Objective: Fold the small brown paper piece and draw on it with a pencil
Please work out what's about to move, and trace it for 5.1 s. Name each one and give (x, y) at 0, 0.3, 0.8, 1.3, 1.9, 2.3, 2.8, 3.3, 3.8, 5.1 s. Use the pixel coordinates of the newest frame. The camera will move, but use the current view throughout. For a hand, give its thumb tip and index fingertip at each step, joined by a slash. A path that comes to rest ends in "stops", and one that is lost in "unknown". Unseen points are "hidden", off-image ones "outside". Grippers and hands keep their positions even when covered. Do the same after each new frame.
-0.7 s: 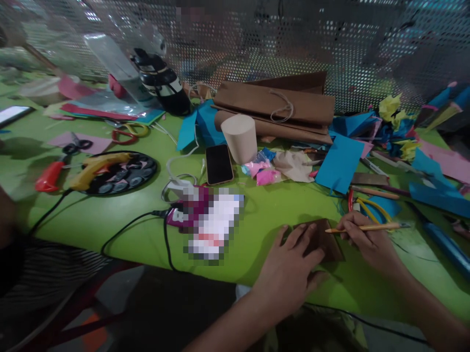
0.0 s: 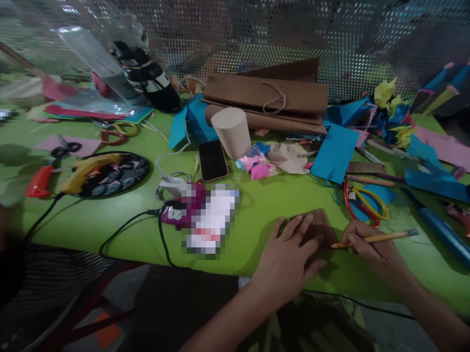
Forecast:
yellow pencil: (374, 239) (378, 230) (356, 211) (358, 215) (367, 235) (372, 244) (356, 213) (353, 212) (361, 230) (347, 215)
left hand: (325, 263)/(323, 240) (325, 262)/(324, 239) (322, 261)/(324, 240) (325, 262)/(324, 240) (303, 244)/(311, 236) stops
right hand: (346, 233)/(349, 249) (348, 223)/(346, 235) (332, 204)/(329, 213) (334, 209)/(334, 221) (340, 227)/(343, 242) (342, 237)/(345, 251) (332, 206)/(330, 215) (327, 205)/(326, 216) (335, 225)/(338, 240) (323, 208)/(322, 216)

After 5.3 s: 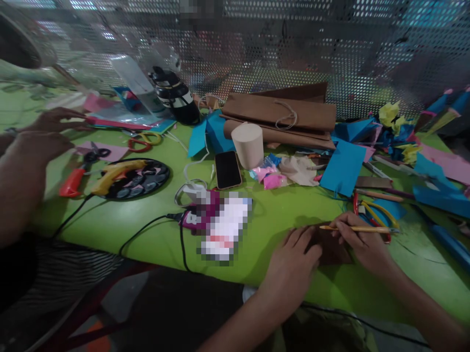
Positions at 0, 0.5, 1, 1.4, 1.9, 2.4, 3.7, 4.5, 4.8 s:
yellow pencil: (360, 229) (373, 251) (378, 261) (359, 231) (357, 230) (368, 250) (353, 229) (366, 260) (366, 256)
left hand: (317, 258)/(322, 250) (313, 258)/(319, 251) (308, 263)/(317, 250) (313, 270)/(317, 251) (313, 269)/(317, 250) (312, 268)/(317, 248) (314, 269)/(317, 249) (304, 270)/(312, 250) (305, 270)/(313, 249)
right hand: (335, 221)/(334, 231) (343, 243)/(345, 257) (348, 252)/(349, 266) (335, 223)/(333, 229) (331, 222)/(330, 231) (341, 242)/(342, 257) (327, 223)/(327, 232) (335, 253)/(338, 266) (337, 247)/(337, 261)

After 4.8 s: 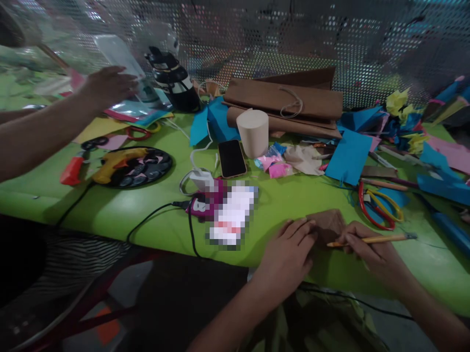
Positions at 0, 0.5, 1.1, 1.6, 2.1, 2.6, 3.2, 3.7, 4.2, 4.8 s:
yellow pencil: (372, 241) (355, 215) (360, 223) (367, 243) (362, 226) (351, 218) (357, 229) (360, 234) (348, 220) (354, 226)
right hand: (343, 233)/(343, 245) (330, 209)/(329, 216) (333, 219)/(333, 229) (337, 235)/(339, 249) (336, 219)/(332, 225) (327, 211)/(325, 218) (331, 224)/(332, 238) (332, 228)/(332, 242) (325, 213)/(322, 220) (328, 222)/(329, 235)

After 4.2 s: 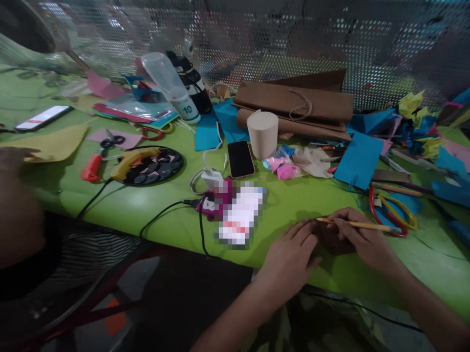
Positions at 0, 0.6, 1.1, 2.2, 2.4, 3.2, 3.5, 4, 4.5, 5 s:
yellow pencil: (358, 225) (364, 231) (365, 231) (364, 226) (365, 226) (362, 232) (375, 232) (392, 228) (404, 235) (367, 238)
left hand: (319, 258)/(322, 241) (317, 257)/(322, 242) (317, 258)/(321, 242) (328, 264)/(329, 242) (340, 280)/(337, 244) (343, 279)/(338, 244) (341, 278)/(334, 247) (338, 276)/(333, 246) (340, 278)/(341, 250) (343, 278)/(342, 248)
right hand: (334, 216)/(331, 223) (337, 225)/(338, 239) (338, 224)/(336, 235) (339, 219)/(336, 221) (339, 219)/(338, 222) (336, 225)/(334, 230) (347, 222)/(346, 227) (361, 215)/(361, 221) (368, 219)/(368, 222) (337, 231)/(337, 236)

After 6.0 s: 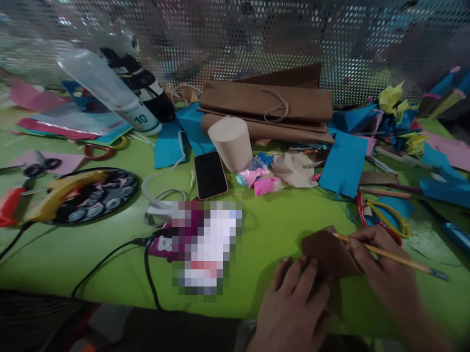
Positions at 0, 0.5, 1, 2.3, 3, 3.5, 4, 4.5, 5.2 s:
yellow pencil: (388, 255) (406, 269) (361, 265) (417, 274) (362, 269) (389, 265) (406, 265) (370, 280) (393, 281)
left hand: (335, 314)/(332, 278) (337, 316)/(333, 277) (336, 317)/(333, 279) (335, 315)/(334, 278) (334, 320)/(328, 284) (334, 316)/(330, 281) (336, 314)/(333, 279) (332, 315)/(330, 288) (335, 317)/(330, 282)
right hand: (351, 239)/(352, 247) (364, 247)/(363, 248) (327, 261)/(327, 264) (370, 247)/(371, 249) (327, 262)/(329, 267) (350, 252)/(351, 258) (366, 246)/(366, 254) (336, 271)/(334, 273) (352, 263)/(352, 267)

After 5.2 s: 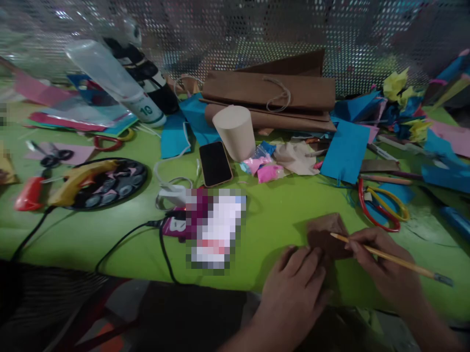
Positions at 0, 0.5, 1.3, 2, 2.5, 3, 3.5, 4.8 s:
yellow pencil: (389, 257) (422, 264) (367, 266) (378, 264) (401, 261) (428, 269) (376, 269) (434, 278)
left hand: (334, 289)/(330, 260) (332, 288)/(331, 257) (328, 292)/(323, 276) (329, 288)/(327, 268) (333, 288)/(330, 259) (331, 287)/(331, 260) (328, 291)/(324, 277) (330, 288)/(329, 265)
right hand: (351, 243)/(351, 247) (382, 244)/(381, 245) (332, 255)/(331, 260) (341, 250)/(341, 256) (362, 246)/(361, 252) (384, 248)/(385, 248) (339, 258)/(338, 262) (389, 256)/(389, 252)

